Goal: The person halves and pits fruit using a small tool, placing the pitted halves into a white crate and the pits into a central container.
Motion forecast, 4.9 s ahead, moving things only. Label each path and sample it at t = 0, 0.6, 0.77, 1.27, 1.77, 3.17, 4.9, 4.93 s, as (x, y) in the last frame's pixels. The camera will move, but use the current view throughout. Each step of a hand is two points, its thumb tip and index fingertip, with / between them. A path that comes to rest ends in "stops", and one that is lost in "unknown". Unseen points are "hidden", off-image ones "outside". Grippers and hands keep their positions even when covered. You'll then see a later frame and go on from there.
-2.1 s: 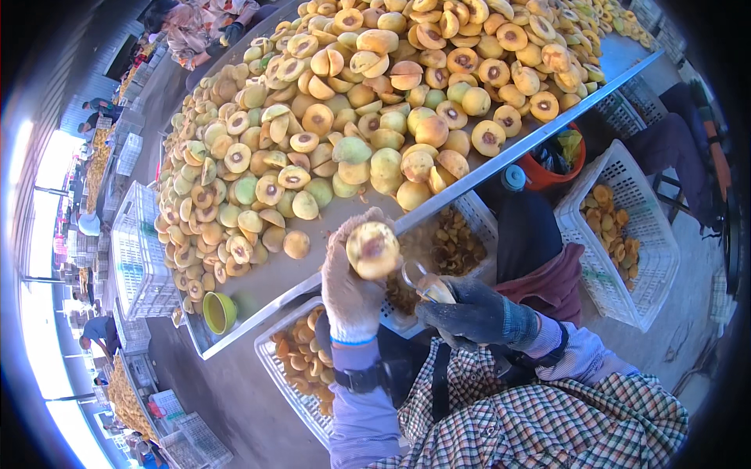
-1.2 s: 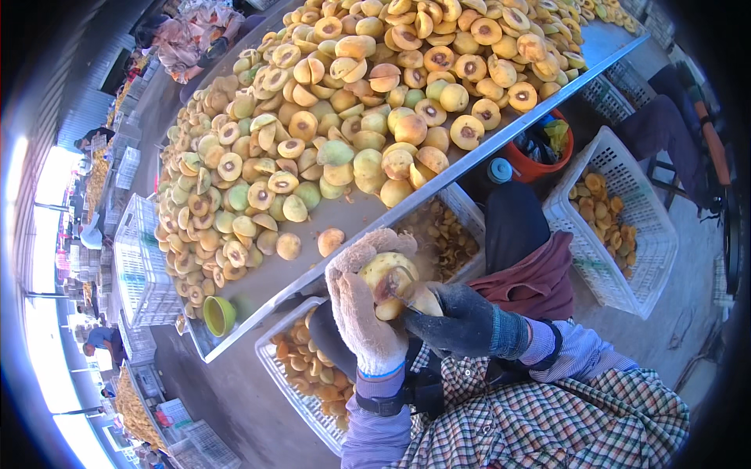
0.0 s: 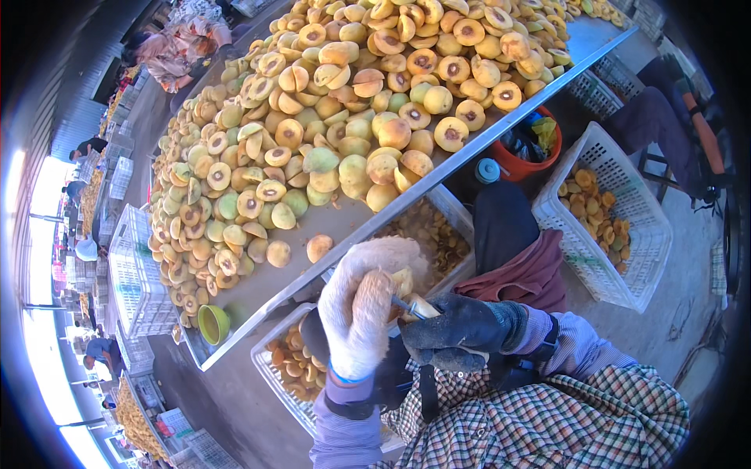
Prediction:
metal pitting knife: (415, 306) (425, 313) (413, 308) (409, 296) (404, 298) (406, 308) (431, 316) (431, 315)
pale yellow peach half: (398, 285) (415, 293) (401, 288) (300, 328) hidden hidden hidden hidden
blushed orange peach half: (319, 247) (319, 247) (319, 247) (319, 247) (306, 232) (384, 294) (423, 296) (428, 291)
left hand: (383, 281)/(394, 259) (374, 280)/(410, 262) (338, 257)/(386, 249) (284, 327)/(280, 325) (327, 232)/(299, 225) (345, 294)/(363, 261) (414, 293)/(420, 266) (415, 291)/(425, 268)
right hand: (405, 334)/(415, 356) (417, 331)/(440, 361) (412, 331)/(432, 357) (403, 320)/(418, 340) (396, 320)/(405, 330) (402, 339)/(393, 344) (424, 342)/(430, 365) (423, 340)/(431, 365)

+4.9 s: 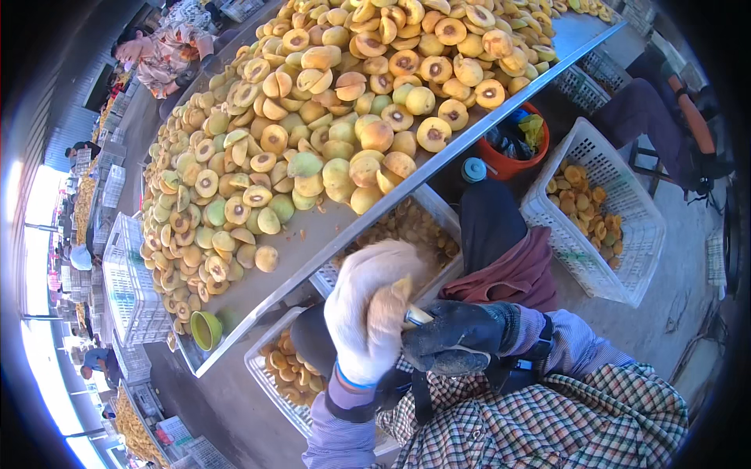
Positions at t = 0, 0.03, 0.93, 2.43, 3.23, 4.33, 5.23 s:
metal pitting knife: (415, 314) (415, 313) (411, 300) (415, 283) (431, 274) (380, 324) (416, 344)
blushed orange peach half: (398, 293) (404, 288) (285, 335) hidden hidden hidden hidden
round orange peach half: (266, 258) (266, 258) (266, 258) (297, 257) (260, 267) stops
yellow peach half: hidden hidden hidden hidden hidden (349, 323) (402, 334)
left hand: (393, 291)/(401, 265) (394, 289)/(406, 266) (270, 317)/(282, 308) (307, 256)/(286, 244) (313, 224)/(295, 217) (284, 314)/(342, 279) (370, 320)/(408, 300)
right hand: (408, 340)/(416, 364) (408, 339)/(417, 364) (414, 321)/(425, 347) (416, 302)/(425, 325) (428, 299)/(443, 318) (383, 352)/(384, 340) (412, 373)/(422, 387)

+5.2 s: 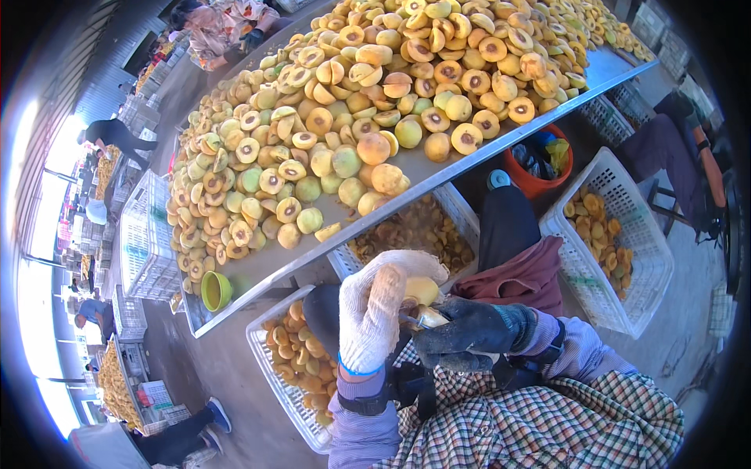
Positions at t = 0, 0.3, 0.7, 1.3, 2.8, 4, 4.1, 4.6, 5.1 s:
metal pitting knife: (427, 314) (428, 320) (452, 271) (462, 244) (453, 262) (591, 210) (543, 212) (452, 262) (402, 274)
yellow peach half: (419, 292) (430, 288) (307, 296) hidden hidden hidden hidden hidden hidden
greenish yellow peach half: (310, 220) (310, 220) (310, 220) (310, 220) (310, 220) (310, 220) (310, 220) (311, 217) (351, 250)
maroon cloth: (520, 280) (520, 280) (520, 280) (474, 306) outside (508, 280) (522, 264) stops
left hand: (395, 268)/(427, 266) (394, 284)/(428, 267) (273, 281)/(301, 272) (459, 301)/(455, 285) unknown
right hand: (420, 340)/(426, 361) (429, 340)/(430, 361) (459, 296)/(462, 318) (474, 254)/(478, 276) (452, 282)/(442, 280) (599, 200)/(572, 198) (547, 228)/(528, 237) (444, 280)/(439, 288) (398, 295)/(397, 289)

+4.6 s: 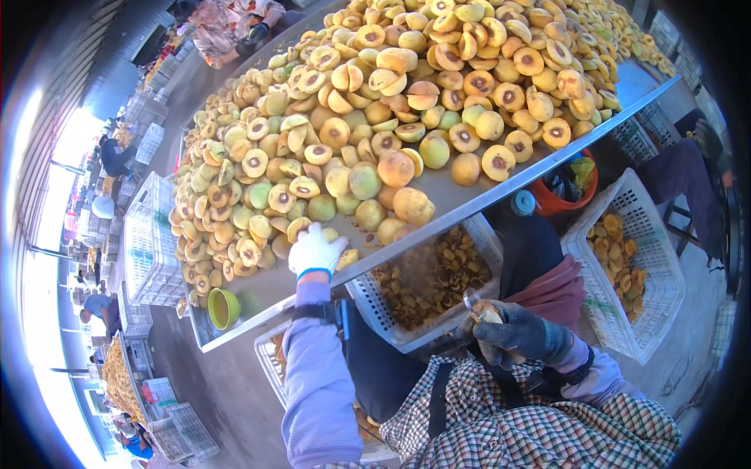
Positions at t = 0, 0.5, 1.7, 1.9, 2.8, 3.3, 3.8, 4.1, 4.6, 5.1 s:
metal pitting knife: (481, 307) (429, 320) (446, 314) (415, 344) (404, 348) (427, 338) (442, 349) (439, 352) (436, 351) (430, 355)
greenish yellow peach half: (325, 236) (375, 294) (398, 329) (374, 319) (373, 341) (395, 339) (407, 341) (415, 342) (429, 344) (402, 322)
left hand: (342, 240)/(317, 229) (332, 279)/(372, 258) (419, 332)/(401, 301) (373, 318)/(377, 287) (339, 357)/(356, 302) (391, 346)/(400, 304) (431, 330)/(426, 296) (430, 326)/(432, 301) (411, 348)/(440, 312) (345, 284)/(406, 277)
right hand: (471, 328)/(464, 331) (425, 345)/(422, 335) (434, 340)/(428, 334) (411, 367)/(408, 360) (394, 379)/(389, 372) (414, 361)/(423, 386) (432, 366)/(447, 400) (432, 363)/(451, 398) (428, 368)/(450, 402) (425, 375)/(439, 404)

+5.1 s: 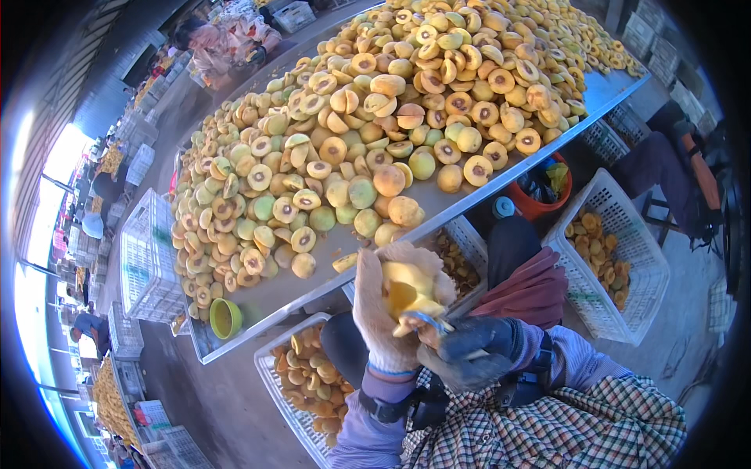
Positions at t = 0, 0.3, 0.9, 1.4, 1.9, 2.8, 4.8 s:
metal pitting knife: (432, 322) (434, 303) (424, 309) (430, 294) (423, 294) (420, 284) (415, 296)
greenish yellow peach half: (407, 291) (379, 288) (413, 278) (419, 269) (400, 278) hidden hidden
yellow peach half: (303, 239) (303, 239) (303, 239) (303, 239) (303, 239) (308, 239) (383, 289)
left hand: (358, 262)/(407, 254) (329, 270)/(371, 254) (381, 268)/(410, 261) (397, 251)/(427, 249) (366, 252)/(401, 250) (320, 245)/(298, 229) (346, 267)/(374, 262)
right hand: (430, 340)/(445, 366) (431, 327)/(441, 352) (406, 327)/(419, 348) (430, 313)/(441, 341) (426, 312)/(438, 336) (418, 298)/(424, 316) (408, 315)/(412, 326)

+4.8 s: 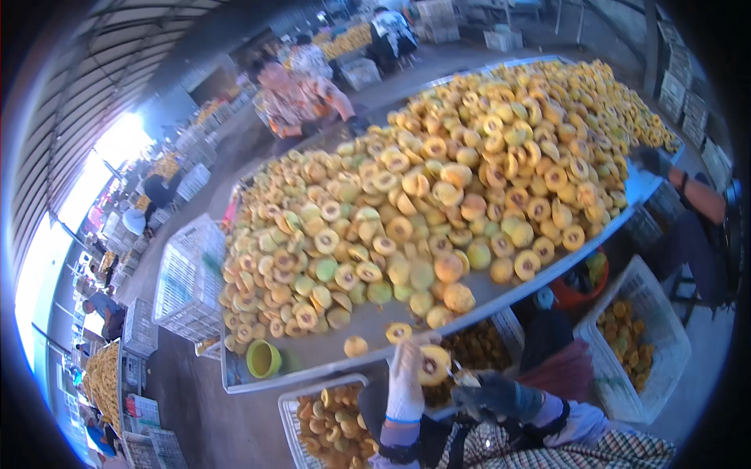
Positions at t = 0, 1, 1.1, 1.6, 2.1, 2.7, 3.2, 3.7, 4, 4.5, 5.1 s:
metal pitting knife: (462, 375) (465, 394) (466, 393) (479, 392) (478, 395) (477, 399) (481, 366) (466, 381) (465, 381) (468, 381) (479, 396)
round orange peach half: (356, 346) (356, 346) (356, 346) (356, 346) (356, 346) (356, 346) (356, 346) (376, 335) (452, 354) (465, 365) (487, 372)
yellow peach half: (432, 365) (468, 375) (468, 374) (480, 371) (480, 376) (480, 381) (338, 394) hidden hidden hidden hidden
left hand: (407, 343)/(430, 341) (446, 339)/(468, 363) (444, 335)/(470, 362) (471, 363)/(473, 353) (497, 390)/(492, 370) (437, 356)/(473, 355) (348, 386)/(341, 382) (367, 325)/(365, 319) (442, 347)/(431, 329) (420, 350)/(452, 340) (468, 358)/(478, 352)
right hand: (454, 390)/(454, 399) (455, 410)/(458, 415) (456, 409)/(459, 418) (468, 409)/(472, 431) (476, 416)/(472, 436) (473, 413)/(482, 434) (476, 387)/(478, 403) (458, 399)/(460, 408) (456, 396)/(456, 394) (463, 403)/(460, 392) (468, 411)/(472, 426)

